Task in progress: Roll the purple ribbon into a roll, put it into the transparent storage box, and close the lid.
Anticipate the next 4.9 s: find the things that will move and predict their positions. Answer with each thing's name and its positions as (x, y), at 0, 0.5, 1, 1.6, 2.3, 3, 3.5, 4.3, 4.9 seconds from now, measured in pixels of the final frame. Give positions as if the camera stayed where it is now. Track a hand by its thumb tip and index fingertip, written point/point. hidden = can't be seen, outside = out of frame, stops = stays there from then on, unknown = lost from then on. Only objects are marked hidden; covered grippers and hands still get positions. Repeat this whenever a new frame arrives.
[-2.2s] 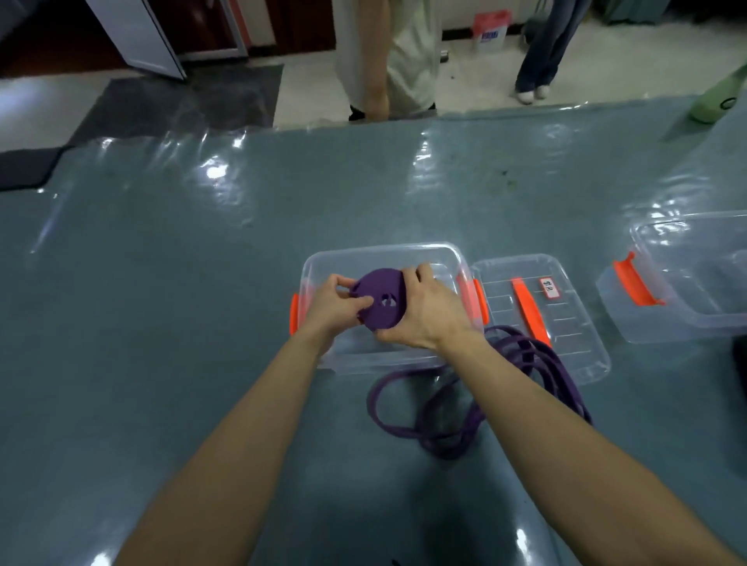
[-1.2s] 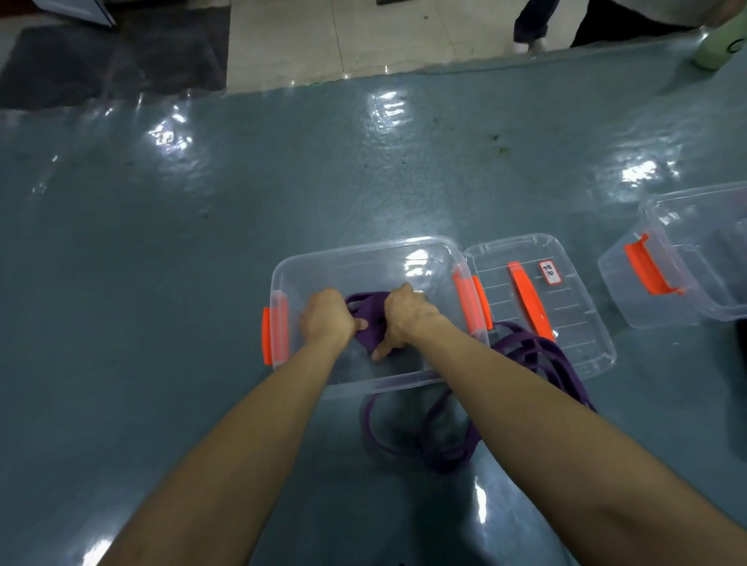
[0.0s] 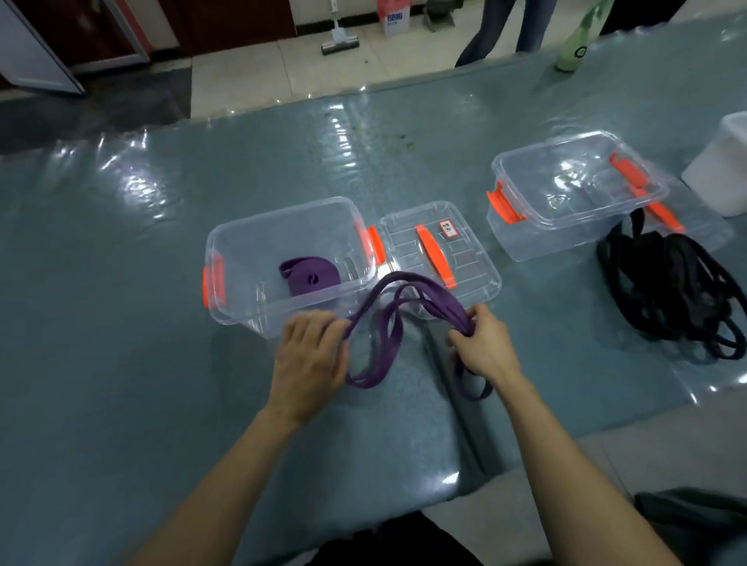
long purple ribbon: (406, 306) (268, 362) outside (87, 402) (41, 347) outside outside outside (101, 465)
left hand: (341, 339)/(340, 320) (295, 405)/(283, 310) outside outside/(25, 340) (6, 326)/outside outside outside outside (61, 387)/(62, 353)
right hand: (453, 336)/(463, 328) (273, 382)/(265, 334) (3, 314)/(28, 263) (192, 346)/(232, 303) (74, 272)/(51, 257) unknown

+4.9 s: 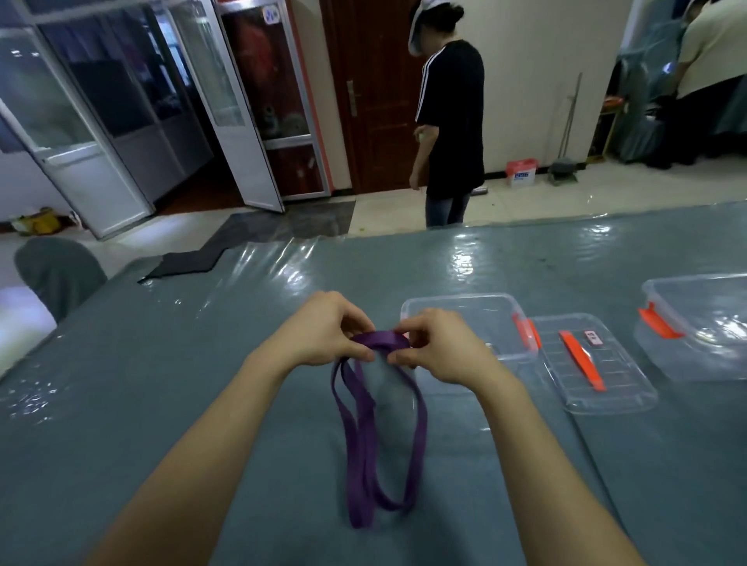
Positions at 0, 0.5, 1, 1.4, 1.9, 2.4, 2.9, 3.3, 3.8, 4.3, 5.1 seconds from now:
long purple ribbon: (368, 418) (377, 411) (387, 402) (385, 400) (390, 388) (404, 386) (396, 387) (413, 374) (398, 377) (411, 355) (406, 363)
left hand: (370, 357)/(373, 339) (388, 342)/(391, 320) (397, 334)/(397, 310) (399, 330)/(404, 311) (411, 313)/(414, 293) (418, 317)/(423, 300) (414, 323)/(419, 302) (422, 319)/(423, 295) (411, 335)/(420, 311) (414, 327)/(412, 306) (407, 349)/(413, 330)
right hand: (388, 358)/(389, 342) (396, 348)/(405, 333) (409, 335)/(413, 312) (406, 344)/(411, 322) (428, 313)/(437, 297) (430, 319)/(433, 304) (429, 332)/(431, 320) (424, 322)/(422, 310) (426, 325)/(429, 315) (427, 328)/(431, 301) (420, 345)/(430, 331)

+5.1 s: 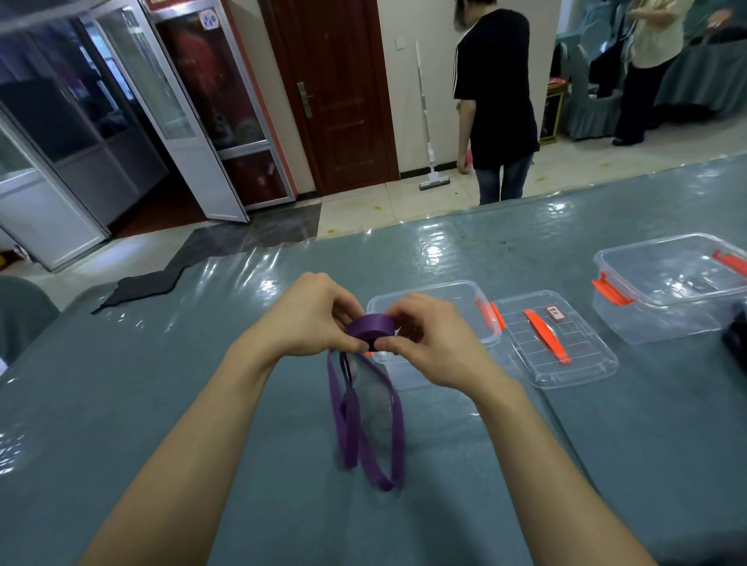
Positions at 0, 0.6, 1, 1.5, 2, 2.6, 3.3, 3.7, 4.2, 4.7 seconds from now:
long purple ribbon: (364, 364) (375, 334) (384, 324) (366, 348) (370, 349) (376, 317) (223, 15) (288, 227) (318, 287) (316, 254)
left hand: (364, 349)/(368, 330) (368, 327)/(369, 299) (377, 308)/(374, 291) (360, 336)/(366, 317) (366, 354)/(369, 332) (363, 335)/(365, 306) (200, 7)/(210, 8) (288, 233)/(282, 211) (314, 287)/(315, 265) (290, 242)/(290, 230)
right hand: (377, 343)/(385, 328) (398, 306)/(403, 298) (394, 308)/(395, 301) (368, 338)/(378, 326) (373, 343)/(383, 324) (387, 309)/(391, 296) outside (281, 224)/(284, 186) (324, 286)/(328, 271) (333, 241)/(328, 235)

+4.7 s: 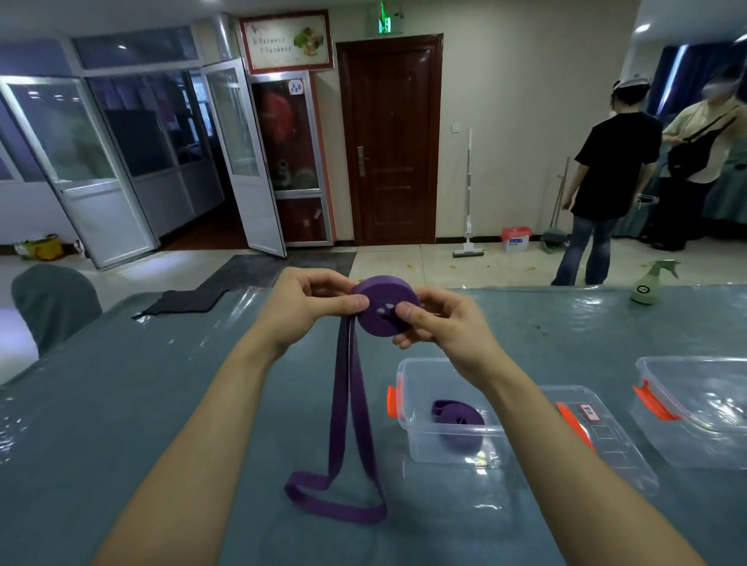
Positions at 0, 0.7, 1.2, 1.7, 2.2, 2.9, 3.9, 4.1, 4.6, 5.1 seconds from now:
long purple ribbon: (382, 315) (376, 369) (397, 369) (377, 432) (403, 385) (391, 424) (404, 401) (385, 414) (387, 415) (390, 391)
left hand: (363, 302)/(361, 289) (372, 371)/(377, 340) (384, 374)/(383, 358) (375, 431)/(374, 414) (379, 387)/(381, 365) (377, 424)/(388, 394) (393, 398)/(391, 381) (383, 413)/(380, 400) (371, 422)/(379, 393) (377, 402)/(378, 378)
right hand: (401, 307)/(393, 300) (377, 367)/(386, 352) (413, 373)/(408, 371) (387, 437)/(394, 424) (416, 392)/(412, 375) (404, 419)/(407, 406) (404, 434)/(426, 361) (388, 444)/(397, 374) (385, 424)/(390, 409) (397, 399)/(394, 382)

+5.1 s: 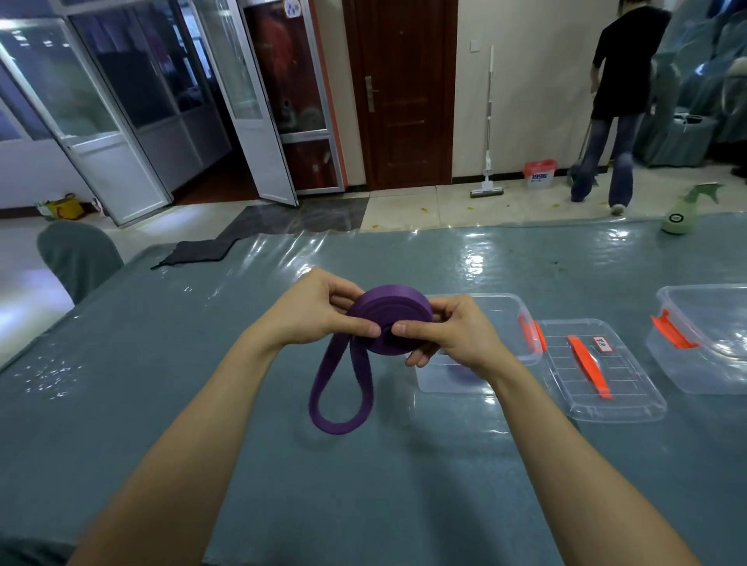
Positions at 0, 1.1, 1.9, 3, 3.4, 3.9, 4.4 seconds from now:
long purple ribbon: (389, 321) (416, 362) (401, 372) (395, 390) (390, 383) (395, 379) (399, 372)
left hand: (376, 332)/(378, 309) (362, 422)/(360, 414) (304, 415)/(318, 433) (380, 392)/(388, 372) (372, 391)/(383, 364) (389, 381)/(389, 366) (379, 384)/(382, 364)
right hand: (395, 327)/(394, 313) (413, 387)/(431, 332) (406, 392)/(411, 338) (402, 409)/(411, 375) (397, 397)/(406, 389) (398, 401)/(409, 377) (409, 384)/(415, 379)

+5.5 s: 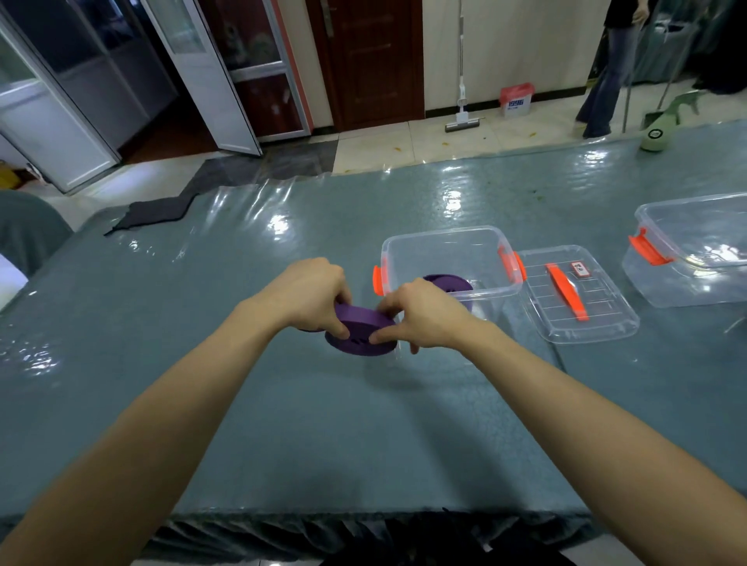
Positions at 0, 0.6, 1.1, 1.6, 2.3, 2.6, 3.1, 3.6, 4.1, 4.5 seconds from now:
long purple ribbon: (362, 331) (371, 327) (356, 309) (363, 312) (359, 317) (367, 315) (418, 289) (449, 259) (446, 284) (443, 290)
left hand: (343, 333)/(337, 317) (349, 310)/(342, 288) (314, 290)/(312, 258) (327, 292)/(327, 269) (319, 269)/(322, 253) (330, 285)/(327, 275) (396, 290)/(389, 261) (439, 263)/(429, 249) (438, 294)/(428, 274) (438, 302)/(428, 279)
right hand: (371, 340)/(377, 325) (378, 347)/(386, 337) (363, 322)/(367, 314) (369, 325)/(373, 322) (363, 328)/(369, 322) (371, 327)/(378, 322) (421, 294)/(423, 297) (447, 290)/(473, 253) (448, 308)/(468, 275) (443, 314)/(465, 279)

